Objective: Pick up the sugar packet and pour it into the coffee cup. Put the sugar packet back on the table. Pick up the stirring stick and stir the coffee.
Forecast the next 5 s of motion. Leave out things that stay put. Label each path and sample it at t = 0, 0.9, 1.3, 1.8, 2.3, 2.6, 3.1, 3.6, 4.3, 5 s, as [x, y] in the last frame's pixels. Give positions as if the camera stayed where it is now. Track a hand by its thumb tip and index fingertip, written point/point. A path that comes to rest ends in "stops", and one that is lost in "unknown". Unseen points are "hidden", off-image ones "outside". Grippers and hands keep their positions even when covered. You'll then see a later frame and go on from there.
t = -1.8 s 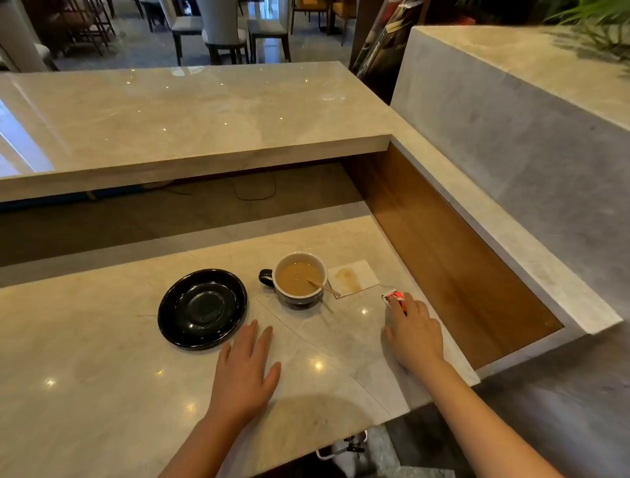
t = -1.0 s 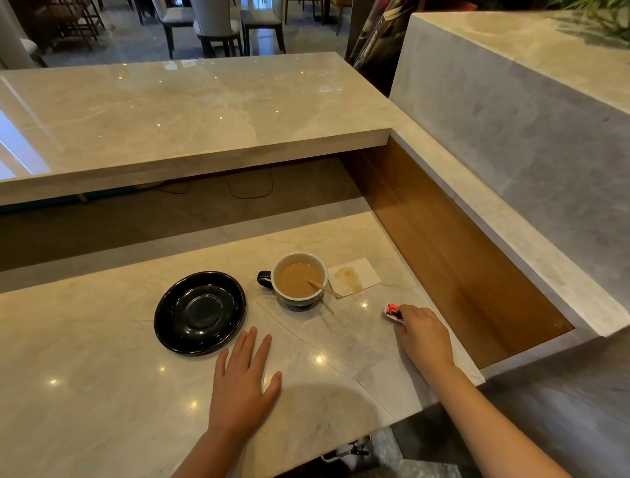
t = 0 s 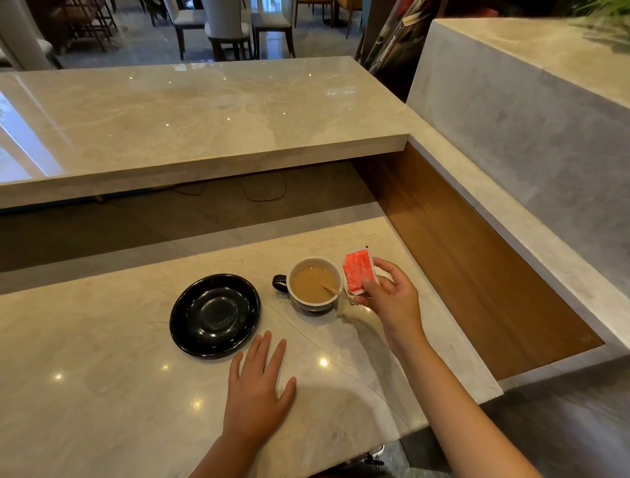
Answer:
red sugar packet: [359, 270] [329, 264] [348, 260] [396, 267] [434, 291] [426, 307] [410, 307] stops
wooden stirring stick: [335, 293] [335, 293] [335, 293] [335, 293] [335, 293] [335, 293] [335, 293] [335, 293] [326, 275] [342, 288]
right hand: [361, 276]/[370, 259] [330, 264]/[333, 248] [351, 270]/[356, 256] [390, 280]/[390, 272] [434, 303]/[436, 301] [426, 314]/[428, 313] [405, 323]/[412, 313] [354, 317]/[362, 283] [333, 274]/[329, 267] [354, 282]/[347, 282]

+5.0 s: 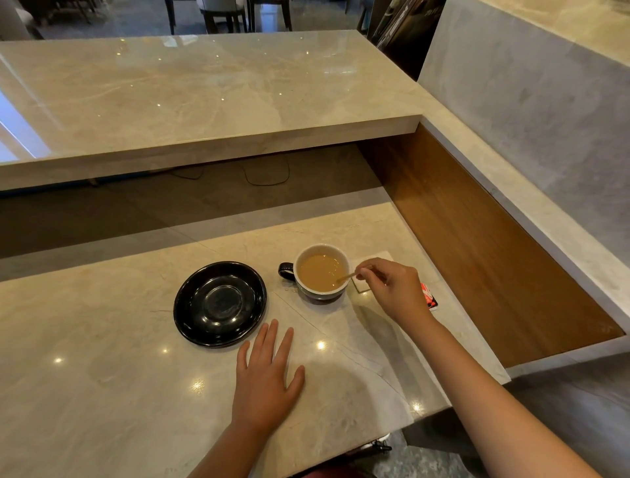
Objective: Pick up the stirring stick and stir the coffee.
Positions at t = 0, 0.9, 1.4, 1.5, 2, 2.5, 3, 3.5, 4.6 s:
wooden stirring stick: [348, 276] [348, 278] [332, 268] [336, 267] [338, 282] [337, 265] [334, 283] [338, 265] [371, 275]
right hand: [364, 270]/[357, 270] [360, 271]/[355, 269] [339, 269]/[335, 263] [344, 271]/[340, 264] [354, 272]/[346, 273] [347, 266]/[342, 261] [349, 278]/[341, 277] [349, 269]/[344, 263] [404, 268]/[392, 266]

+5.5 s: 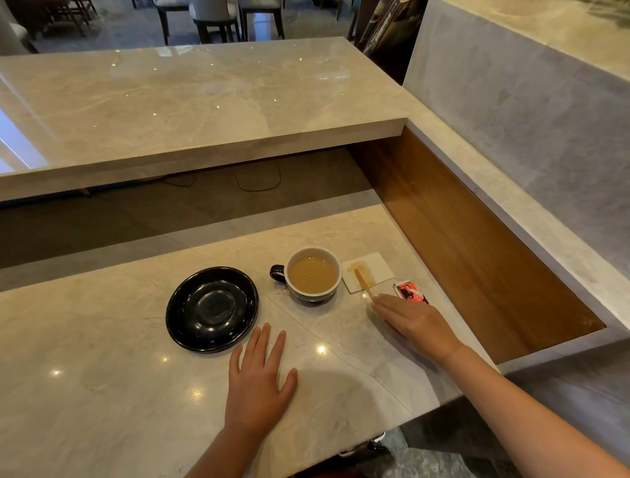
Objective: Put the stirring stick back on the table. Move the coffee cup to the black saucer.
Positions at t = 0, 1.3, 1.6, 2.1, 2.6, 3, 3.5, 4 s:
wooden stirring stick: [365, 286] [347, 283] stops
black coffee cup with white rim: [313, 275] [313, 275] [309, 275] [300, 277] [229, 280] [202, 296] stops
right hand: [384, 318]/[374, 304] [299, 299]/[299, 243] [304, 303]/[293, 246] [291, 302]/[286, 252] [221, 310]/[209, 255] [198, 323]/[183, 270] [204, 327]/[180, 274] [204, 329]/[179, 272]

